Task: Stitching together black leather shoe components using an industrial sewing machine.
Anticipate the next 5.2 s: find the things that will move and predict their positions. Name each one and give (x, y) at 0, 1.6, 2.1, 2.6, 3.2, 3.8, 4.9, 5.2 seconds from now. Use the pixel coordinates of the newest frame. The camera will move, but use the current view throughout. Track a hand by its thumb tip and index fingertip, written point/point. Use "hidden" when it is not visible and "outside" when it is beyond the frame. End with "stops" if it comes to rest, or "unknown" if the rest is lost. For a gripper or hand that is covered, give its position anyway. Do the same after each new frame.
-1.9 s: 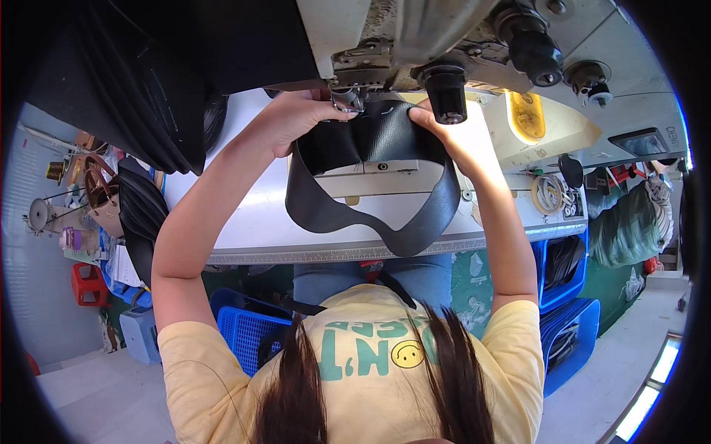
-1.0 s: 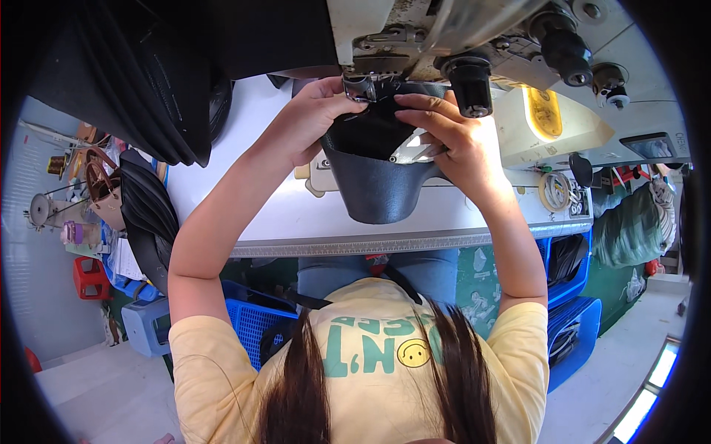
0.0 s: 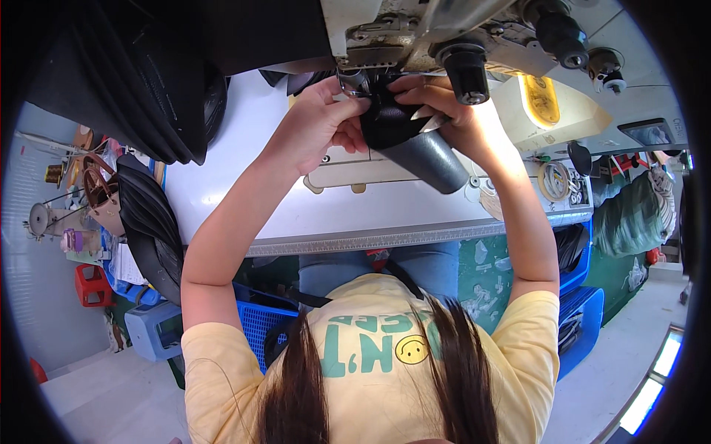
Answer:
black leather shoe upper loop: (409, 135) (230, 320) hidden hidden hidden hidden hidden hidden
black leather shoe upper loop: hidden hidden hidden hidden (280, 169) (337, 241) (374, 223) (373, 210)
metal thread snips: (431, 119) (387, 221) (411, 193) (409, 195) (357, 178) (357, 172) (387, 192) (408, 153)
left hand: (366, 100)/(368, 99) (202, 302)/(226, 276) unknown
right hand: (428, 113)/(407, 98) (375, 247)/(368, 235) (389, 206)/(385, 202) (387, 205)/(384, 206) (336, 191)/(333, 175) (335, 195)/(330, 170) (371, 177)/(361, 165) (373, 168)/(376, 163)

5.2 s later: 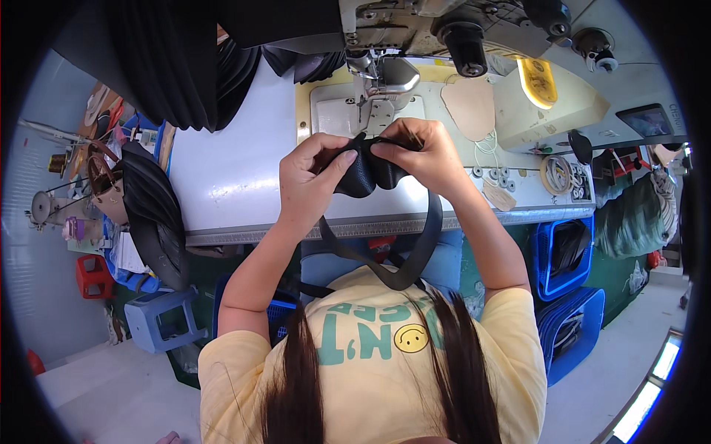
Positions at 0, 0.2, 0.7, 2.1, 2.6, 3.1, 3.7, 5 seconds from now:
black leather shoe upper loop: (375, 194) (380, 195) (373, 198) (384, 141) (366, 138) (390, 132) (400, 130) (409, 127)
metal thread snips: (411, 139) (409, 135) (406, 142) hidden (420, 160) (434, 110) (426, 121) (429, 114)
left hand: (352, 157)/(349, 150) (356, 163)/(359, 156) (362, 151)/(358, 150) (361, 82)/(362, 74) (355, 83)/(359, 73) (363, 85)/(362, 81) (365, 80)/(368, 80) (367, 82)/(360, 83)
right hand: (376, 152)/(379, 148) (376, 153)/(379, 149) (375, 160)/(377, 154) (418, 87)/(427, 83) (397, 135)/(398, 104) (445, 98)/(414, 85) (432, 114)/(405, 96) (441, 103)/(411, 86)

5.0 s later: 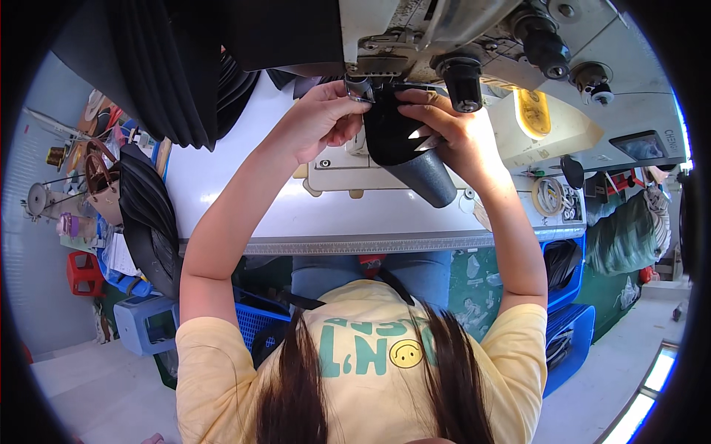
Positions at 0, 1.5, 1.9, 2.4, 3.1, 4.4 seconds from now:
black leather shoe upper loop: (405, 150) (35, 195) hidden hidden hidden hidden
stack of black leather pieces: (235, 94) (235, 94) (235, 94) (201, 97) (220, 61) (219, 147)
metal thread snips: (425, 138) (379, 187) (387, 194) (396, 195) (402, 199) (392, 202)
right hand: (438, 127)/(410, 109) (365, 193)/(355, 199) (369, 201)/(360, 204) (374, 202)/(365, 204) (379, 203)/(372, 204) (370, 205)/(365, 204)

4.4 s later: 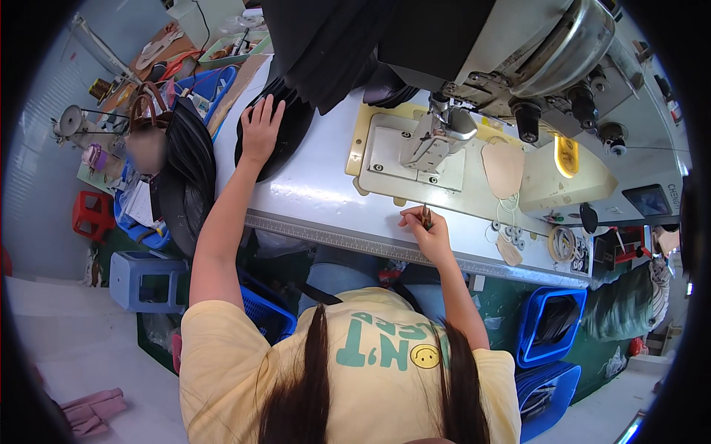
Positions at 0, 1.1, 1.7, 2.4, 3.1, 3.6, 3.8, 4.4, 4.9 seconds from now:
black leather shoe upper loop: hidden (433, 214) (424, 227) (411, 229) (431, 181) (434, 172) (436, 171) (432, 170) (420, 170)
stack of black leather pieces: (278, 128) (322, 99) stops
metal thread snips: (427, 219) (457, 234) (472, 195) (454, 190) (501, 157) (503, 160) (505, 162) (508, 166) (460, 180)
left hand: (272, 119)/(274, 113) (402, 202)/(395, 175) (417, 189)/(420, 181) (417, 186)/(414, 183) (424, 127)/(422, 120) (426, 123)/(423, 117) (426, 122)/(424, 116) (422, 122)/(428, 114) (427, 122)/(430, 115)
right hand: (406, 217)/(402, 216) (449, 209)/(451, 184) (438, 194)/(442, 191) (426, 199)/(426, 192) (467, 161)/(471, 163) (475, 145)/(481, 146) (476, 143)/(482, 143) (476, 147)/(486, 136) (467, 171)/(453, 146)

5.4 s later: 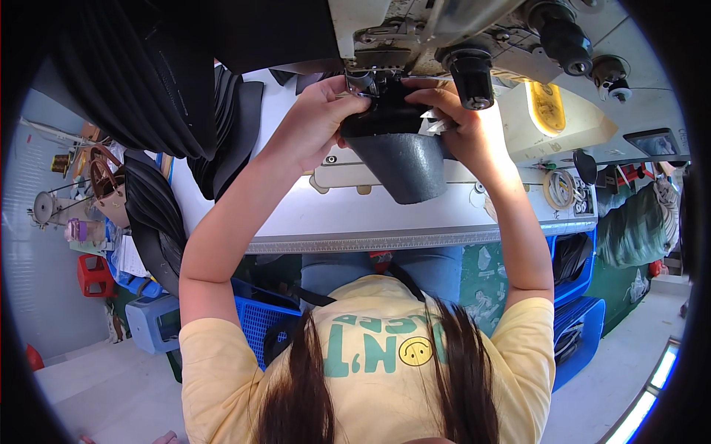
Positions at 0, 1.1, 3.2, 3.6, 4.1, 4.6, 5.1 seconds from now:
black leather shoe upper loop: (396, 142) (420, 141) hidden hidden hidden hidden hidden
black leather shoe upper loop: hidden hidden hidden hidden (297, 200) (318, 194) (316, 204)
metal thread snips: (434, 123) (441, 118) (411, 190) (408, 192) (372, 173) (351, 186) (361, 248)
right hand: (442, 113)/(414, 100) (426, 128)/(415, 105) (390, 202)/(385, 203) (389, 204)/(386, 206) (352, 178)/(347, 163) (324, 201)/(332, 185) (350, 227)/(347, 214)

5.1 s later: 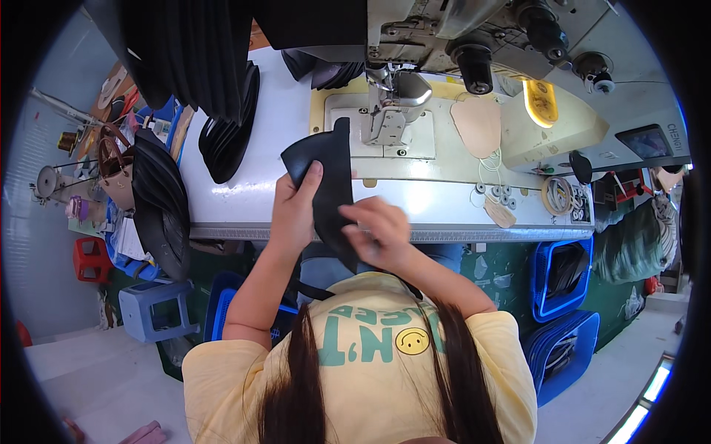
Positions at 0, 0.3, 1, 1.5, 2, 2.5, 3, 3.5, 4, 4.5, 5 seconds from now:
black leather shoe upper loop: (325, 189) (354, 223) (377, 207) (385, 208) (376, 210) (373, 174) (393, 154) (392, 153) (373, 156) (407, 149) (408, 158)
metal thread snips: (367, 233) (421, 194) (426, 190) (436, 148) (421, 150) (438, 118) (435, 134) (431, 151) (426, 169) (448, 125) (426, 126)
left hand: (324, 166)/(336, 160) (350, 184)/(361, 181) (370, 169)/(368, 162) (374, 166)/(374, 159) (378, 160)/(374, 159) (374, 114)/(368, 112) (381, 93)/(379, 86) (376, 91)/(378, 86) (370, 90)/(377, 84) (380, 90)/(390, 83) (383, 91)/(388, 80)
right hand: (358, 213)/(356, 199) (386, 192)/(385, 157) (397, 174)/(397, 160) (398, 164)/(398, 160) (390, 172)/(390, 167) (409, 137)/(417, 136) (434, 103)/(446, 100) (441, 96)/(443, 97) (417, 139)/(413, 113) (451, 116)/(424, 101) (447, 126)/(413, 104)

